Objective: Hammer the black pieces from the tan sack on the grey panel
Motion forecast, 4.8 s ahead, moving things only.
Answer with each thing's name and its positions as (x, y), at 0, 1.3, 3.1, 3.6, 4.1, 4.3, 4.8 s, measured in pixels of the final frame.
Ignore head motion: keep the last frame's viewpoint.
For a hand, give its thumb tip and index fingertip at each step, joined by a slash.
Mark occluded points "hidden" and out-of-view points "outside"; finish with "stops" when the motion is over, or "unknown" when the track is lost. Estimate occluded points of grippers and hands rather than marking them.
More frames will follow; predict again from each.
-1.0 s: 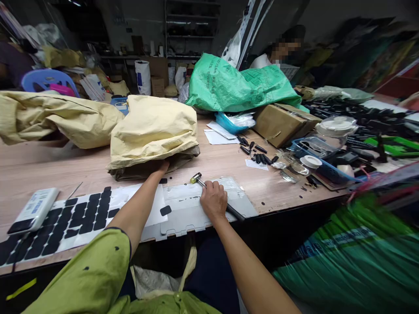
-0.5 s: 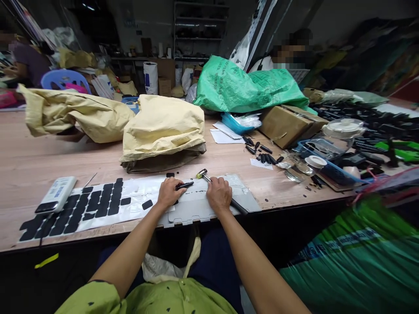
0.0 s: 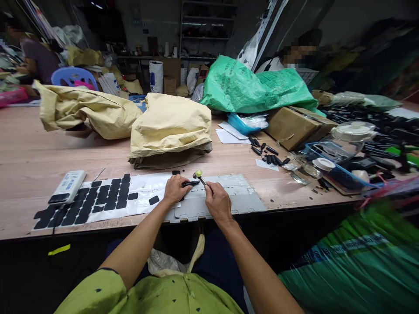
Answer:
small hammer with yellow head and black grip: (211, 191) (229, 192) stops
tan woven sack: (171, 132) (171, 132) hidden (181, 136) (177, 127) (173, 126) (174, 127)
handful of black plastic pieces: hidden hidden hidden (187, 160) (178, 108) (172, 118) (186, 185)
right hand: (207, 187)/(204, 185) (215, 181)/(216, 178) stops

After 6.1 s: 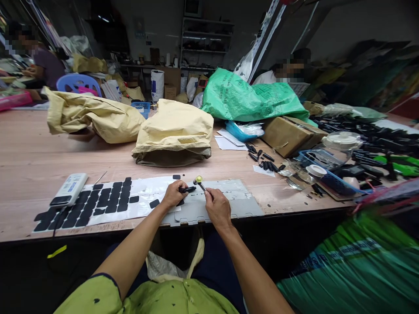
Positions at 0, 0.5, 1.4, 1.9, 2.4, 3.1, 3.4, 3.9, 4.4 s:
small hammer with yellow head and black grip: (211, 196) (208, 196) (227, 199) (227, 199) (227, 199) (216, 195) (211, 196) (211, 196) (229, 198)
handful of black plastic pieces: (187, 189) (187, 190) (185, 209) (179, 242) (191, 184) stops
left hand: (186, 193)/(182, 191) (187, 193)/(183, 191) (186, 212)/(177, 214) (183, 243)/(177, 241) (188, 188)/(191, 184) (190, 189)/(193, 185) (191, 189)/(194, 185) (190, 189)/(193, 186) (190, 184)/(193, 185)
right hand: (208, 192)/(204, 190) (205, 193)/(202, 191) (214, 188)/(215, 185) (214, 188)/(215, 186) (214, 188)/(215, 186) (213, 190)/(210, 189) (209, 192)/(205, 190) (207, 191)/(204, 189) (217, 186)/(217, 184)

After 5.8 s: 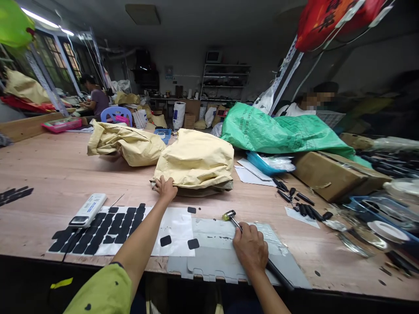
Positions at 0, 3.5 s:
small hammer with yellow head and black grip: (256, 249) (250, 239)
tan woven sack: (195, 163) (58, 171)
left hand: (176, 189)/(175, 182) (143, 154)/(138, 152)

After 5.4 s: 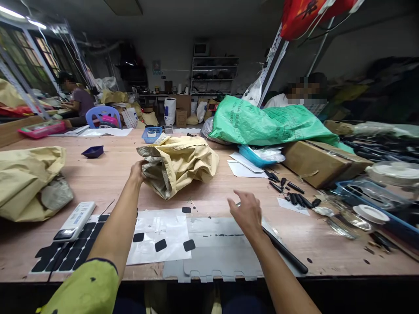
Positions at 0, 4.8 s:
tan woven sack full of black pieces: (178, 164) (187, 174)
left hand: (147, 161)/(145, 160) (154, 168)/(158, 167)
right hand: (232, 198)/(234, 192) (190, 132)/(190, 136)

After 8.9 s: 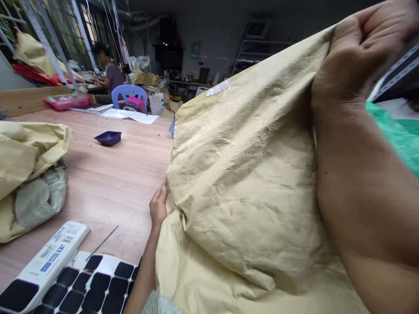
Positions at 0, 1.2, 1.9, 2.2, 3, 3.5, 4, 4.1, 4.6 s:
tan woven sack full of black pieces: (252, 192) (212, 204) (224, 201) (238, 193) (238, 208) stops
left hand: (167, 184)/(168, 181) (173, 194)/(166, 180) (177, 191)/(174, 175) (194, 206)/(201, 191) (183, 195)/(184, 191) (186, 189)/(183, 189) (161, 214)/(156, 198) (168, 269)/(164, 236) outside
right hand: (344, 29)/(317, 47) (190, 125)/(196, 127) (236, 97)/(233, 99) (285, 35)/(283, 39) unknown

